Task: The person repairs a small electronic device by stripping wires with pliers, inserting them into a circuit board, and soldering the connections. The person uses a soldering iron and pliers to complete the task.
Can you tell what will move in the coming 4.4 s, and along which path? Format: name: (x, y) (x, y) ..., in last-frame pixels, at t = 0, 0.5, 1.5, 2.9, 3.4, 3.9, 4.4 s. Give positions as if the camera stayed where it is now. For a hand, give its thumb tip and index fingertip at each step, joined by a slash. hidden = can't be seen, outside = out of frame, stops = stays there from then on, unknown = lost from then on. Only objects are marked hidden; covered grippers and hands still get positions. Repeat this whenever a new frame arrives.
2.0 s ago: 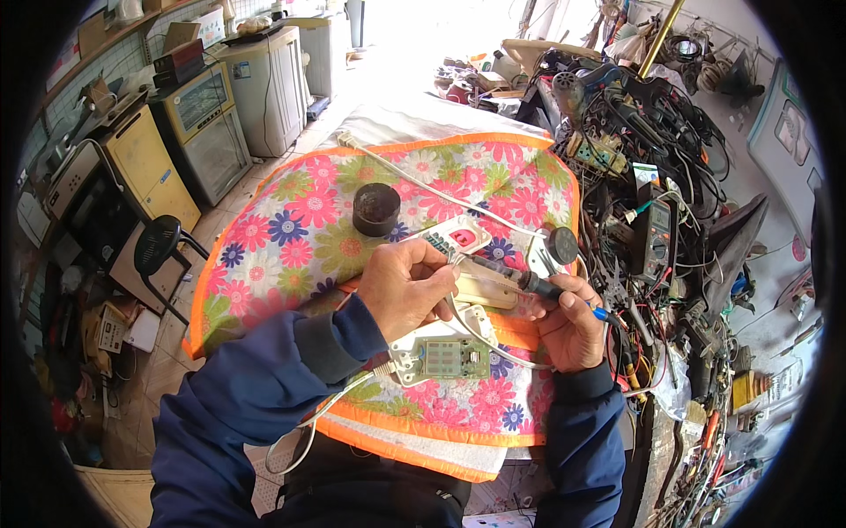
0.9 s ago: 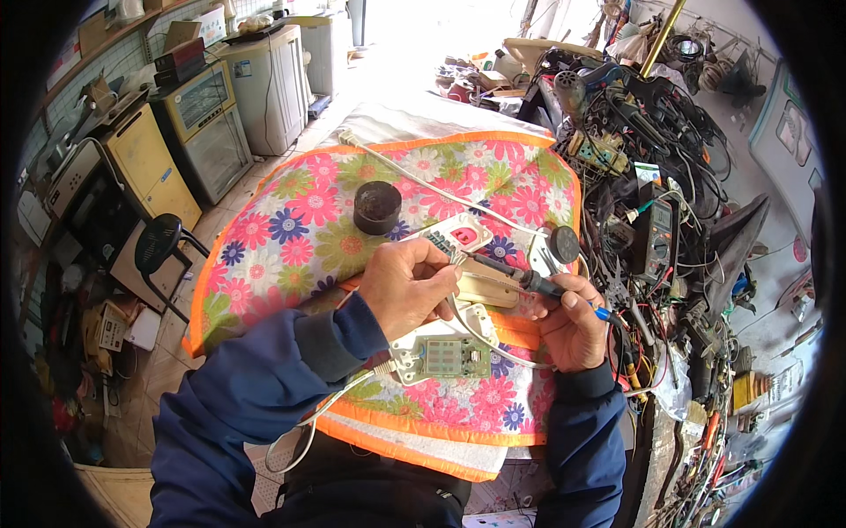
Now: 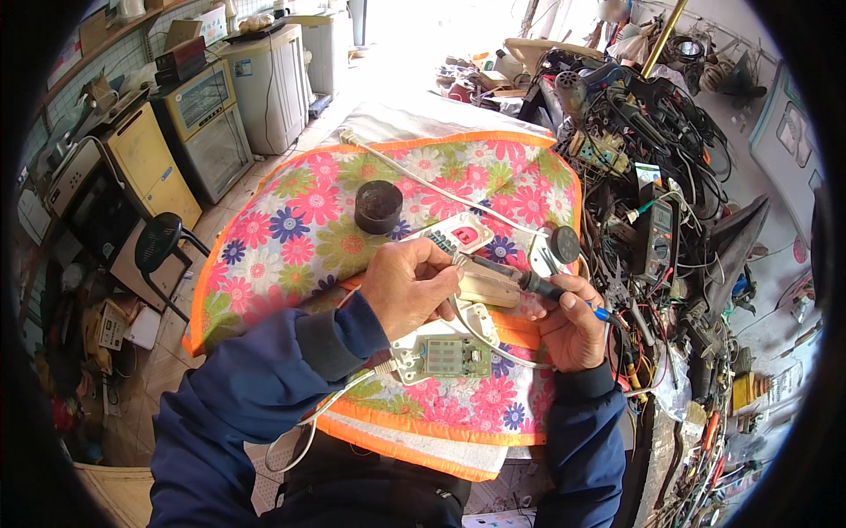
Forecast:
soldering iron with black and blue handle: (541, 284) (540, 284) (538, 284) (539, 291) (538, 295) (535, 300) (551, 285)
white multi-core cable: (464, 321) (463, 321) (462, 321) (461, 326) (459, 332) (457, 338) (453, 335)
right hand: (570, 298)/(557, 276) (568, 302)/(555, 282) (567, 302)/(557, 279) (567, 306)/(558, 283) (566, 311)/(556, 288) (566, 313)/(554, 293) (583, 295)/(567, 281)

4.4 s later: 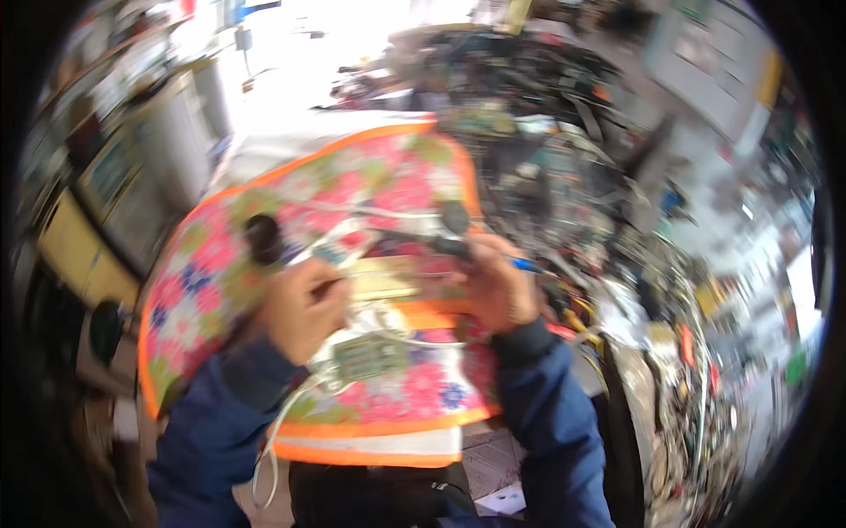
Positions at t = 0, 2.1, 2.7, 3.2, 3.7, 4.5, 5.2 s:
white multi-core cable: (374, 321) (392, 288) (384, 282) (448, 252) (436, 253) (424, 288) (427, 303)
green circuit board: (369, 355) (369, 355) (369, 355) (384, 337) (360, 304) (355, 321) (356, 326)
white controller casing with cord: (337, 368) (337, 368) (337, 368) (392, 310) (371, 324) (354, 345) (354, 350)
left hand: (343, 283)/(341, 286) (341, 249)/(347, 249) (362, 268)/(367, 265) (386, 362)/(392, 289) (365, 340)/(357, 270) (358, 337)/(358, 297) (361, 338)/(367, 292)
right hand: (487, 247)/(469, 237) (747, 412)/(756, 394) (381, 298)/(374, 269) (440, 228)/(430, 234) (431, 240)/(422, 241) (413, 278)/(406, 289) (410, 305)/(421, 314)

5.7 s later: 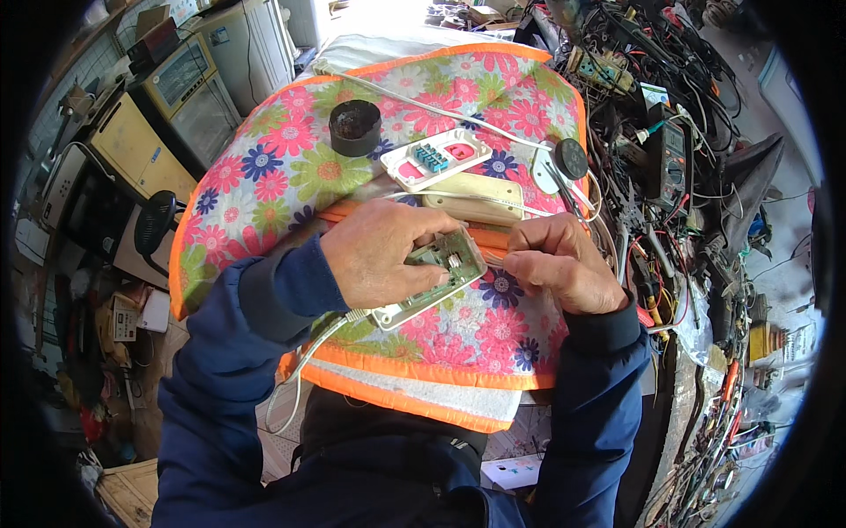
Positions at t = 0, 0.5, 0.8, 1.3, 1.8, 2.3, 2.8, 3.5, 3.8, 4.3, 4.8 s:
white multi-core cable: (522, 268) (532, 247) (525, 271) (521, 264) (518, 263) (520, 264) (519, 263) (510, 271) (495, 289) (517, 286) (539, 253)
green circuit board: (439, 264) (440, 241) (442, 244) (446, 240) (446, 240) (447, 240) (448, 240) (448, 242) (455, 247) (443, 250) (444, 271)
left hand: (435, 279)/(458, 229) (438, 259)/(440, 219) (438, 259)/(435, 225) (446, 258)/(444, 223) (446, 260)/(447, 226) (446, 261)/(449, 227) (447, 261)/(451, 226) (445, 261)/(449, 228) (444, 269)/(452, 234) (444, 273)/(445, 235) (447, 244)/(436, 205)
right hand: (506, 265)/(523, 283) (499, 249)/(506, 246) (495, 270)/(501, 267) (489, 261)/(498, 260) (488, 261)/(494, 260) (488, 260)/(497, 258) (490, 261)/(497, 258) (483, 271)/(491, 265) (480, 282)/(486, 276) (487, 280)/(498, 275) (534, 241)/(535, 229)

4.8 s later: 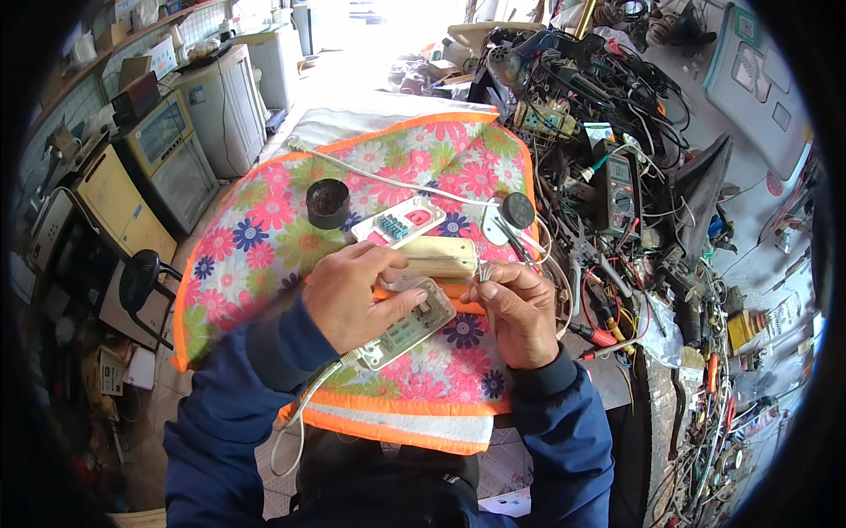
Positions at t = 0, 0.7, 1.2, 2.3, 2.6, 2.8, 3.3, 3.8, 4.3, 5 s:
white multi-core cable: (489, 297) (434, 289) (455, 258) (451, 291) (441, 281) (438, 283) (433, 280) stops
grey wire-stripping pliers: (584, 249) (584, 249) (584, 249) (628, 215) (583, 189) (535, 213) (537, 211) (467, 255) (456, 258) (455, 258)
left hand: (411, 299)/(399, 267) (415, 269)/(423, 271) (405, 217)/(424, 216) (425, 239)/(429, 238) (414, 234)/(421, 234) (413, 240)/(416, 236) (410, 240)/(413, 237) (392, 228)/(406, 224) (395, 236)/(407, 233) (394, 239)/(407, 238)
right hand: (484, 288)/(483, 278) (447, 298)/(454, 291) (592, 252)/(604, 254) (651, 239)/(624, 225) (569, 221)/(560, 187) (518, 244)/(514, 208) (510, 258)/(507, 232) (483, 294)/(490, 238) (477, 299)/(486, 239) (477, 294)/(481, 243)

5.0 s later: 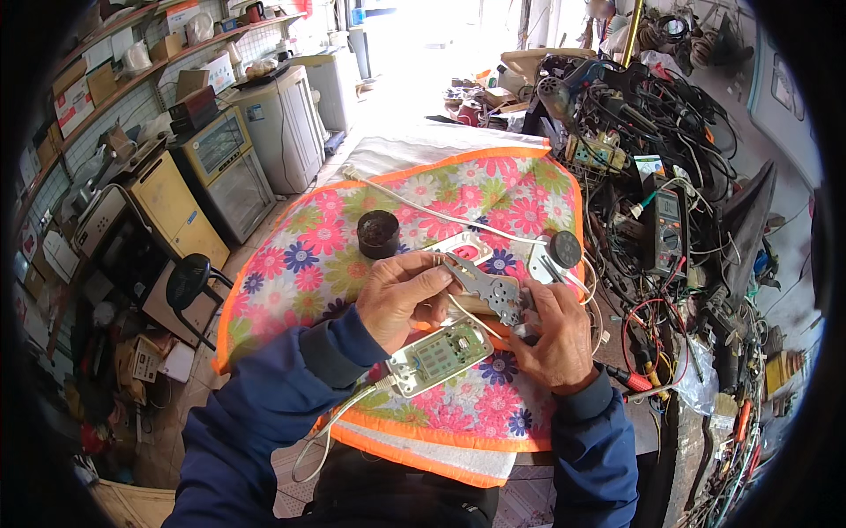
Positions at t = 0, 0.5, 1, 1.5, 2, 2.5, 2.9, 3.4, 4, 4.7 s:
white multi-core cable: (471, 315) (471, 316) (468, 315) (477, 319) (466, 320) (460, 319) (484, 298) (482, 297) (470, 296) (478, 298)
grey wire-stripping pliers: (500, 294) (500, 294) (498, 295) (500, 297) (497, 303) (555, 269) (542, 268) (515, 286) (503, 293) (503, 293)
left hand: (440, 272)/(454, 273) (442, 271)/(455, 274) (442, 270)/(457, 275) (458, 282)/(462, 285) (465, 283)/(457, 284) (468, 288)/(453, 287) (447, 276)/(466, 256) (445, 262)/(447, 253) (453, 262)/(455, 255) (453, 269)/(460, 260)
right hand: (519, 331)/(527, 281) (517, 331)/(525, 286) (517, 330)/(525, 286) (512, 332)/(520, 291) (500, 337)/(507, 297) (529, 309)/(532, 286) (531, 305)/(550, 277) (518, 324)/(539, 276) (517, 334)/(530, 282) (517, 330)/(531, 284)

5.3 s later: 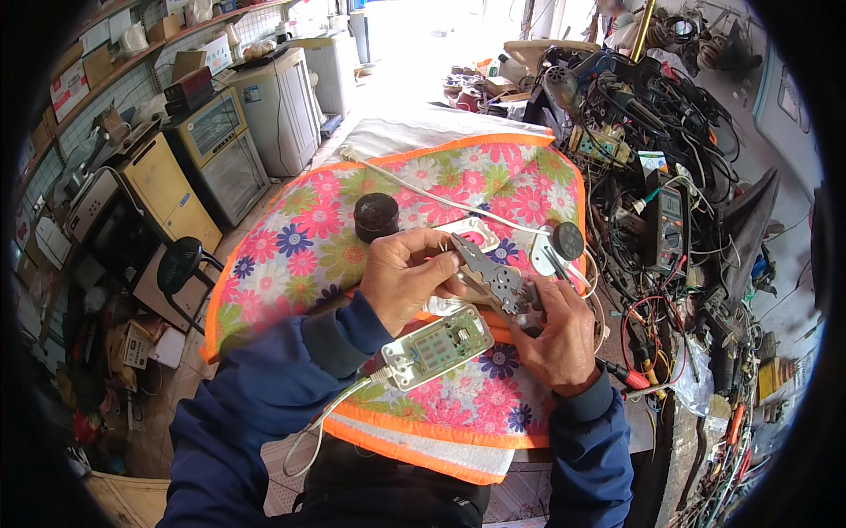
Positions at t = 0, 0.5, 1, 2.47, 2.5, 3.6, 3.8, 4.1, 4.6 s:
white multi-core cable: (481, 290) (481, 292) (480, 292) (470, 308) (470, 308) (477, 293) (478, 294) stops
left hand: (454, 256)/(461, 250) (453, 257)/(461, 251) (455, 258)/(461, 252) (483, 264)/(447, 261) (484, 264)/(447, 261) (451, 247)/(471, 226) (451, 251)/(467, 240) (453, 257)/(461, 256) (456, 257)/(461, 265)
right hand: (518, 320)/(530, 278) (518, 320)/(530, 280) (518, 319)/(527, 280) (493, 326)/(501, 295) (494, 326)/(501, 296) (514, 322)/(532, 276) stops

